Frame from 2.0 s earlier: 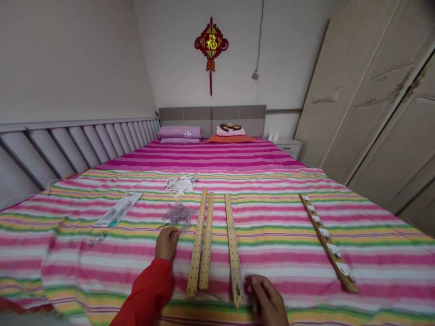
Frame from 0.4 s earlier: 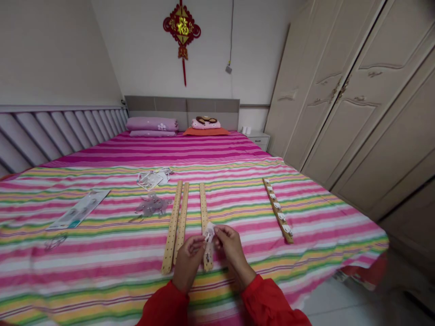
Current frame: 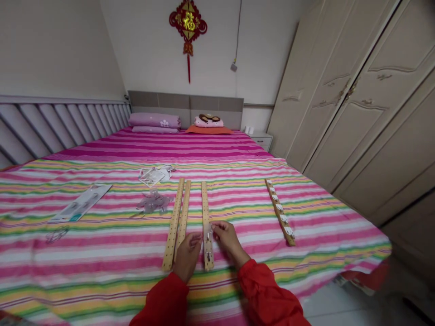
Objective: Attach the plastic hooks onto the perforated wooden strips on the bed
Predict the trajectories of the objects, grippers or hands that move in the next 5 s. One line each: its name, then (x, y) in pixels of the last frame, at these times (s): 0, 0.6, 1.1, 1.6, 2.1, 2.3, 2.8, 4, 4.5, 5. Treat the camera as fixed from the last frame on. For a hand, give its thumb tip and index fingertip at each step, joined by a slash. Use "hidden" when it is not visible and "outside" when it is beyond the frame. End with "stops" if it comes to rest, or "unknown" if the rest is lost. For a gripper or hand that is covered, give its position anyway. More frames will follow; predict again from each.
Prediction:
left hand: (203, 240)/(203, 236) (204, 236)/(205, 230) (205, 233)/(206, 225) (205, 233)/(206, 226) (204, 234)/(207, 226) (204, 235)/(207, 226) (204, 237)/(207, 226) (161, 216)/(162, 214) (165, 207)/(161, 209) (163, 208)/(162, 213)
right hand: (211, 225)/(209, 224) (210, 225)/(208, 224) (210, 225)/(209, 225) (211, 226)/(209, 222) (210, 234)/(210, 224) (210, 235)/(207, 224) (211, 235)/(204, 224) (214, 231)/(213, 230) stops

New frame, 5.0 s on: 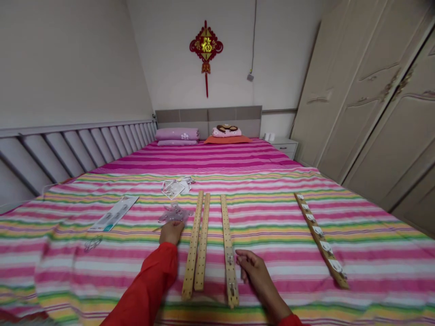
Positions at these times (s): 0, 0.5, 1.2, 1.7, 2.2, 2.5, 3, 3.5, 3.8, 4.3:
clear plastic adhesive hook: (176, 220) (190, 228) (218, 245) (227, 252) (231, 254) (230, 253) (230, 258) (231, 260) (233, 262) (236, 268)
right hand: (237, 255)/(235, 253) (238, 255)/(235, 253) (230, 259)/(232, 250) (236, 254)/(235, 249) (238, 250)/(236, 255) (243, 247)/(236, 247) (237, 251)/(233, 251) stops

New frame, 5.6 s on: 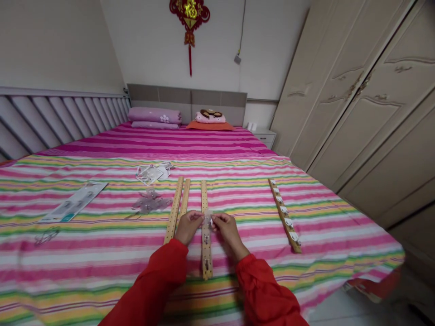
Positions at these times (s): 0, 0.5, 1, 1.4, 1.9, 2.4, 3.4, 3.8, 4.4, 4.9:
clear plastic adhesive hook: hidden hidden hidden hidden hidden hidden hidden (136, 216) (203, 215) (213, 215)
right hand: (211, 215)/(211, 218) (210, 217)/(209, 217) (210, 217)/(209, 218) (210, 217)/(208, 215) (209, 220)/(204, 214) (208, 222)/(202, 217) (211, 220)/(211, 217) (212, 220)/(211, 217) (215, 219)/(216, 211) (214, 222)/(216, 209)

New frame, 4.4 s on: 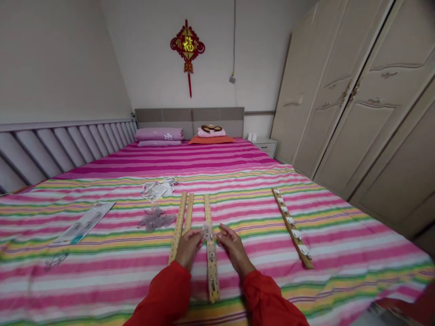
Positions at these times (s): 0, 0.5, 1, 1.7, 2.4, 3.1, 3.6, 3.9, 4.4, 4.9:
clear plastic adhesive hook: (207, 231) (217, 230) (217, 237) (218, 228) (210, 222) (210, 222) (209, 223) stops
left hand: (206, 231)/(203, 231) (216, 232)/(215, 232) (214, 235)/(214, 235) (216, 222)/(214, 225) (210, 219)/(207, 219) stops
right hand: (219, 234)/(221, 225) (218, 238)/(221, 223) (226, 230)/(222, 225) (223, 230)/(223, 232) (212, 220)/(214, 223) (212, 221)/(215, 223) (212, 222)/(214, 222) (211, 222)/(208, 217) (209, 222)/(207, 215) unknown

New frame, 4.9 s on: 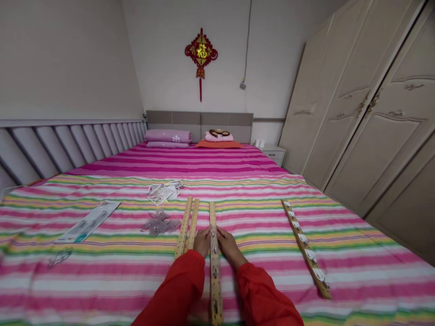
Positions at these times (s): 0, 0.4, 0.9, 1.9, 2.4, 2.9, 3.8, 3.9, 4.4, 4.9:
clear plastic adhesive hook: hidden hidden hidden (176, 227) (176, 227) (182, 238) (198, 271) (194, 277) (201, 289) (207, 284)
left hand: (213, 230)/(214, 227) (202, 232)/(203, 229) (162, 229)/(164, 227) (158, 247)/(157, 238) (154, 249)/(154, 237) (154, 250)/(153, 236) (166, 261)/(168, 252) (178, 271)/(180, 261) (200, 295)/(201, 280) (204, 281)/(203, 266)

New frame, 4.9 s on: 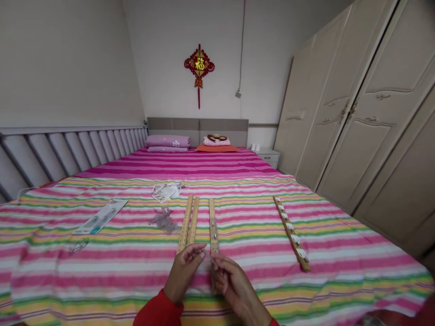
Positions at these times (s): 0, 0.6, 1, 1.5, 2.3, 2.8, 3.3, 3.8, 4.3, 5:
clear plastic adhesive hook: (208, 255) (210, 239) (213, 229) (213, 211) stops
left hand: (206, 253)/(205, 244) (207, 243)/(205, 242) (215, 234)/(215, 236) (214, 211)/(211, 210) (211, 212)/(211, 213) (210, 215)/(209, 210) (212, 216)/(214, 210) (214, 215)/(214, 210) (207, 220)/(206, 215) (168, 230)/(166, 231)
right hand: (216, 261)/(213, 257) (215, 243)/(215, 241) (216, 229)/(216, 234) (216, 210)/(215, 211) (215, 214)/(213, 213) (215, 214)/(214, 211) (215, 215)/(210, 209) (214, 211)/(210, 213) (221, 211)/(220, 211) (227, 217)/(225, 221)

